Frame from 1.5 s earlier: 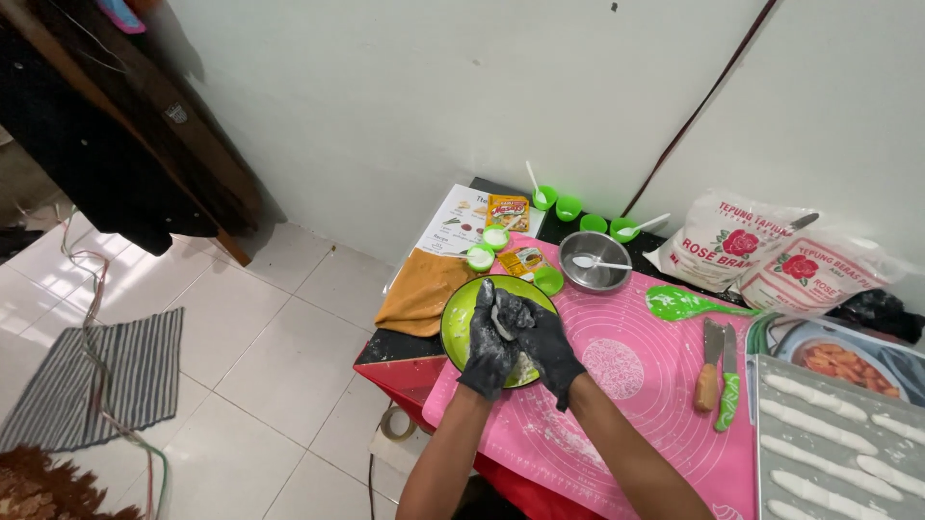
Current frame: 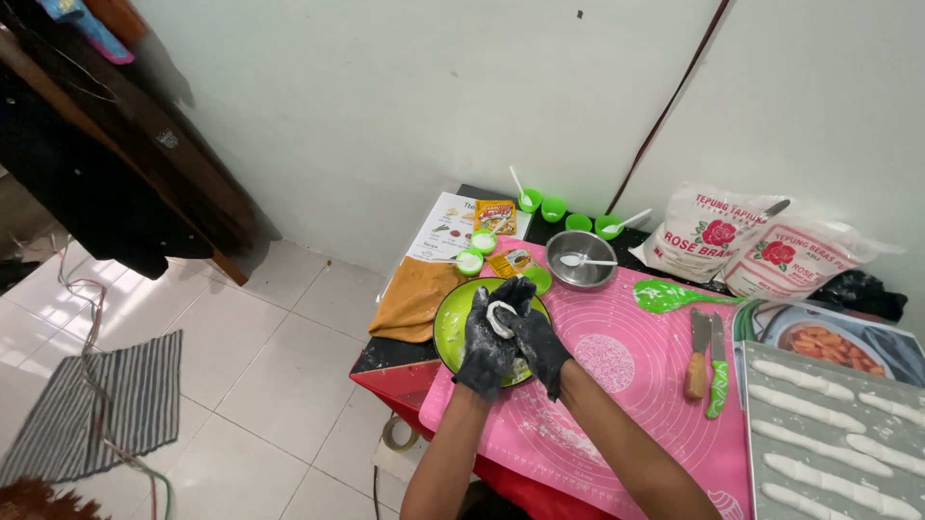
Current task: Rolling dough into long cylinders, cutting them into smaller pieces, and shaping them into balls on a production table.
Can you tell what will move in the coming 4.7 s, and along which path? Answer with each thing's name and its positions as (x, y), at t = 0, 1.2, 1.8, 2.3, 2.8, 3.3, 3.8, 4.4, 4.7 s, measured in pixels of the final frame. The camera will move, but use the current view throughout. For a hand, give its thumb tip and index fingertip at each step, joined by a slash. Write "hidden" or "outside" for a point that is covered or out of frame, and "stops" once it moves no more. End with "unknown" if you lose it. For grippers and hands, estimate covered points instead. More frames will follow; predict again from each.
white plastic spoon: (585, 261) (582, 263) (583, 257) (585, 260) (581, 256) (528, 299) (527, 294) (576, 257) (575, 259)
left hand: (492, 284)/(508, 289) (488, 282)/(505, 282) (487, 283)/(506, 281) (487, 286)/(506, 283) (489, 282)/(507, 277) (493, 284)/(512, 276) (490, 284)/(515, 277) (478, 270)/(510, 270) (465, 274)/(499, 279)
right hand: (493, 303)/(495, 306) (593, 255)/(596, 255) (598, 240)/(600, 248) (598, 249)/(605, 246) (592, 261)/(589, 251) (537, 299)/(538, 288) (544, 299)/(546, 295) (583, 235)/(595, 243) (555, 256)/(557, 250)

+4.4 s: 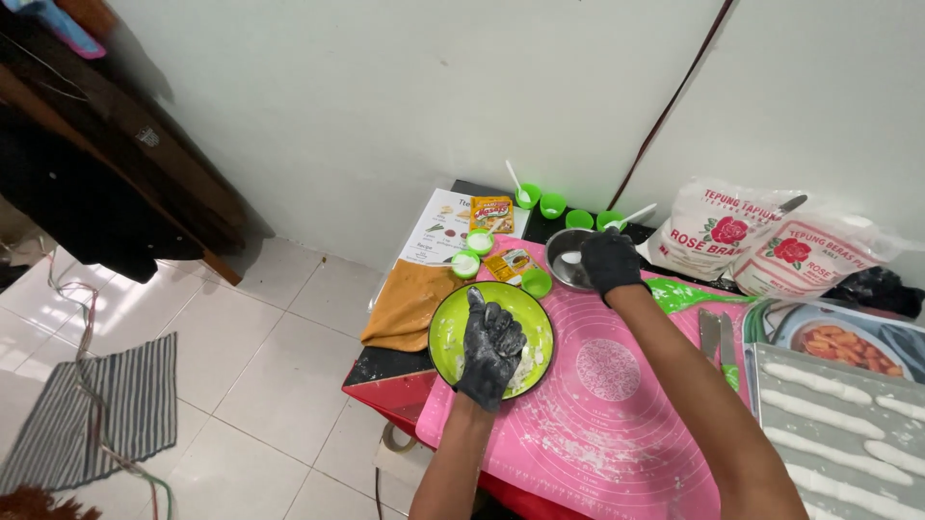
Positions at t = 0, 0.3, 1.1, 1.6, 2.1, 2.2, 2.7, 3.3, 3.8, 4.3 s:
white dough lump: (501, 334) (498, 335) (498, 324) (498, 318) (494, 327) (493, 330) (490, 339) hidden hidden (475, 329)
left hand: (478, 276)/(513, 276) (465, 281)/(500, 287) (417, 307)/(478, 298) (421, 318)/(468, 277) (441, 301)/(473, 316) (424, 299)/(454, 327) (425, 305)/(476, 292) (425, 309)/(462, 282) (515, 307)/(512, 291) (439, 296)/(477, 302)
right hand: (589, 233)/(601, 241) (560, 258)/(562, 251) (479, 326)/(478, 314) (499, 269)/(470, 294) (525, 283)/(487, 305) (518, 294)/(482, 315) (465, 343)/(458, 295) (497, 307)/(491, 314) (550, 283)/(495, 297) (506, 312)/(507, 285)

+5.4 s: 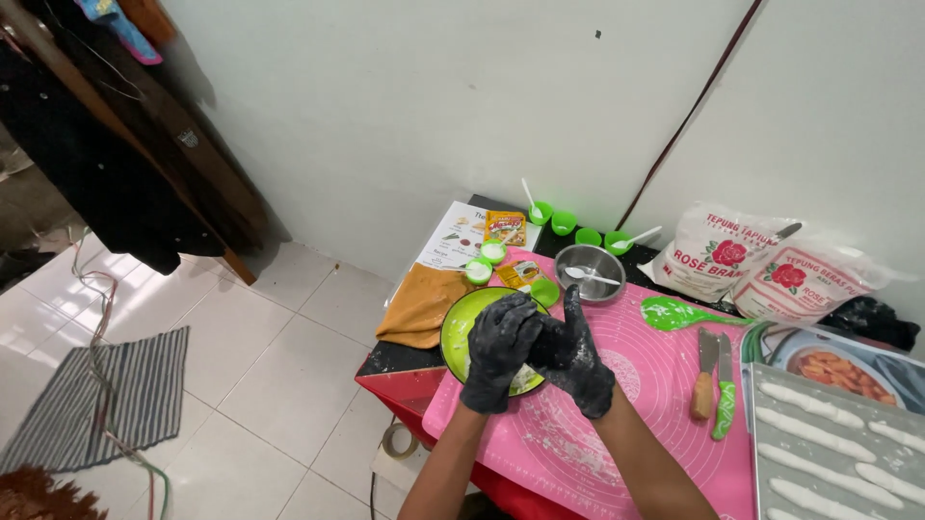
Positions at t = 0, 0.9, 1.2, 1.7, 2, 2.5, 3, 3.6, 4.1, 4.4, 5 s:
white dough lump: hidden hidden hidden (508, 329) (513, 325) (520, 320) hidden hidden (526, 321) (520, 323) (505, 328)
left hand: (544, 320)/(534, 302) (481, 297)/(499, 306) (490, 289)/(496, 311) (469, 290)/(508, 301) (441, 309)/(487, 300) (523, 325)/(519, 294) (483, 277)/(500, 310) (449, 301)/(494, 301) (484, 324)/(493, 285) (548, 319)/(541, 300) (469, 281)/(517, 300)
right hand: (572, 288)/(519, 300) (501, 322)/(489, 302) (510, 344)/(500, 301) (492, 337)/(489, 293) (482, 321)/(484, 311) (542, 290)/(514, 301) (565, 290)/(505, 304) (472, 320)/(470, 293) (536, 281)/(512, 308) (571, 284)/(525, 295) (517, 307)/(512, 269)

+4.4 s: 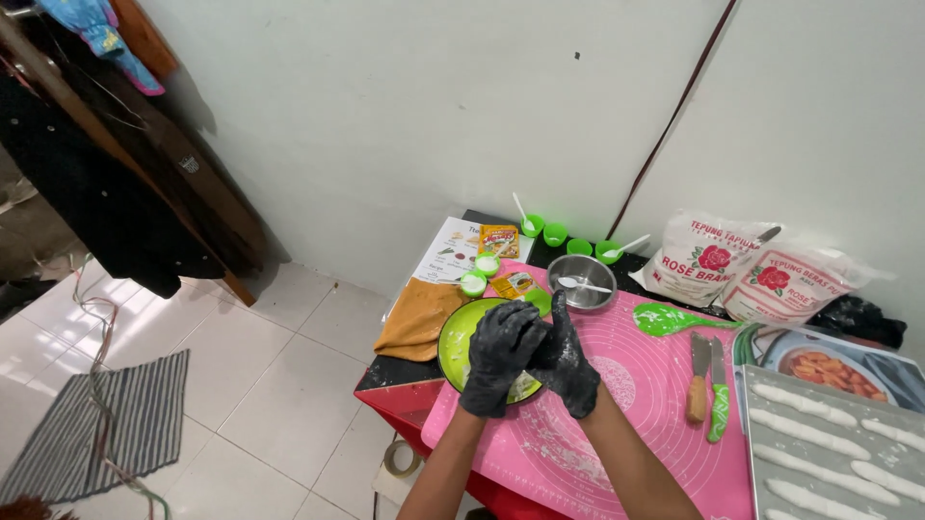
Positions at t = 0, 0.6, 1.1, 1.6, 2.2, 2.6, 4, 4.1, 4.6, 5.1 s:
left hand: (542, 327)/(534, 308) (463, 292)/(510, 309) (442, 311)/(482, 291) (485, 327)/(494, 301) (484, 295)/(490, 327) (445, 299)/(505, 288) (490, 299)/(502, 289) (476, 298)/(503, 294) (440, 310)/(487, 292) (471, 336)/(486, 299)
right hand: (561, 291)/(518, 303) (510, 315)/(504, 279) (483, 321)/(483, 318) (529, 290)/(511, 319) (562, 300)/(503, 308) (498, 333)/(495, 293) (551, 306)/(509, 309) (550, 309)/(522, 299) (469, 333)/(466, 307) (531, 298)/(512, 323)

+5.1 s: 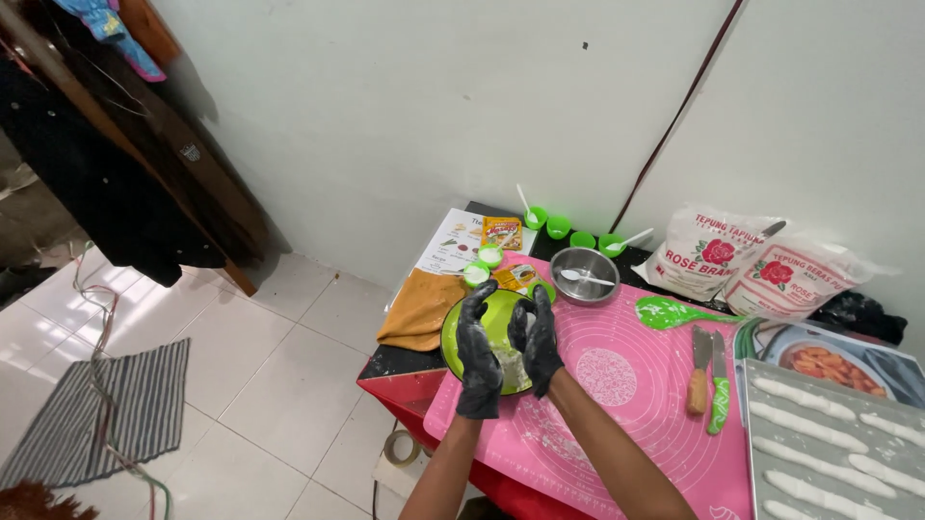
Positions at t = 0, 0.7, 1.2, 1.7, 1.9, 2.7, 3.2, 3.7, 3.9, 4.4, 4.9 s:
left hand: (476, 325)/(490, 289) (460, 277)/(488, 314) (455, 307)/(481, 302) (479, 311)/(492, 286) (540, 321)/(529, 294) (442, 294)/(506, 274) (474, 319)/(467, 280) (503, 315)/(500, 291) (462, 302)/(479, 296) (440, 299)/(482, 292) (488, 307)/(492, 285)
right hand: (534, 290)/(515, 315) (549, 300)/(513, 297) (465, 328)/(461, 303) (537, 277)/(502, 294) (567, 278)/(514, 290) (468, 344)/(474, 287) (521, 287)/(509, 322) (559, 298)/(503, 300) (537, 312)/(527, 297) (468, 321)/(467, 301) (524, 284)/(502, 303)

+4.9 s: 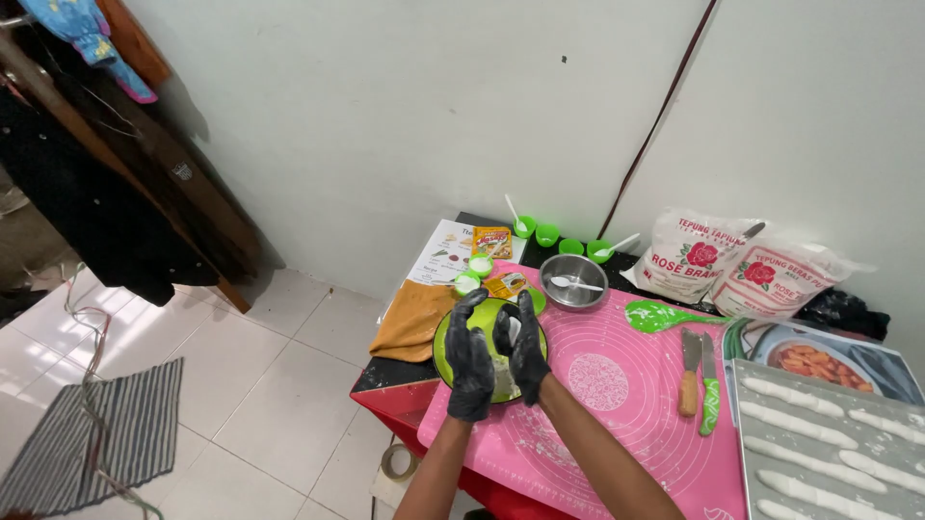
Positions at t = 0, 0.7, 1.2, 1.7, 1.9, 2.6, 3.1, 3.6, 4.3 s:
white dough lump: (513, 331) hidden hidden hidden hidden hidden hidden (627, 370) (630, 372)
left hand: (480, 315)/(483, 292) (445, 283)/(469, 316) (443, 307)/(464, 298) (455, 304)/(462, 290) (460, 296)/(468, 295) (446, 299)/(497, 288) (493, 332)/(472, 308) (442, 335)/(431, 317) (429, 314)/(420, 296)
right hand: (515, 291)/(494, 310) (520, 320)/(507, 302) (458, 333)/(454, 315) (517, 285)/(511, 309) (532, 290)/(506, 306) (479, 327)/(493, 289) (611, 297)/(590, 320) (642, 346)/(620, 338) (618, 375)/(619, 352)

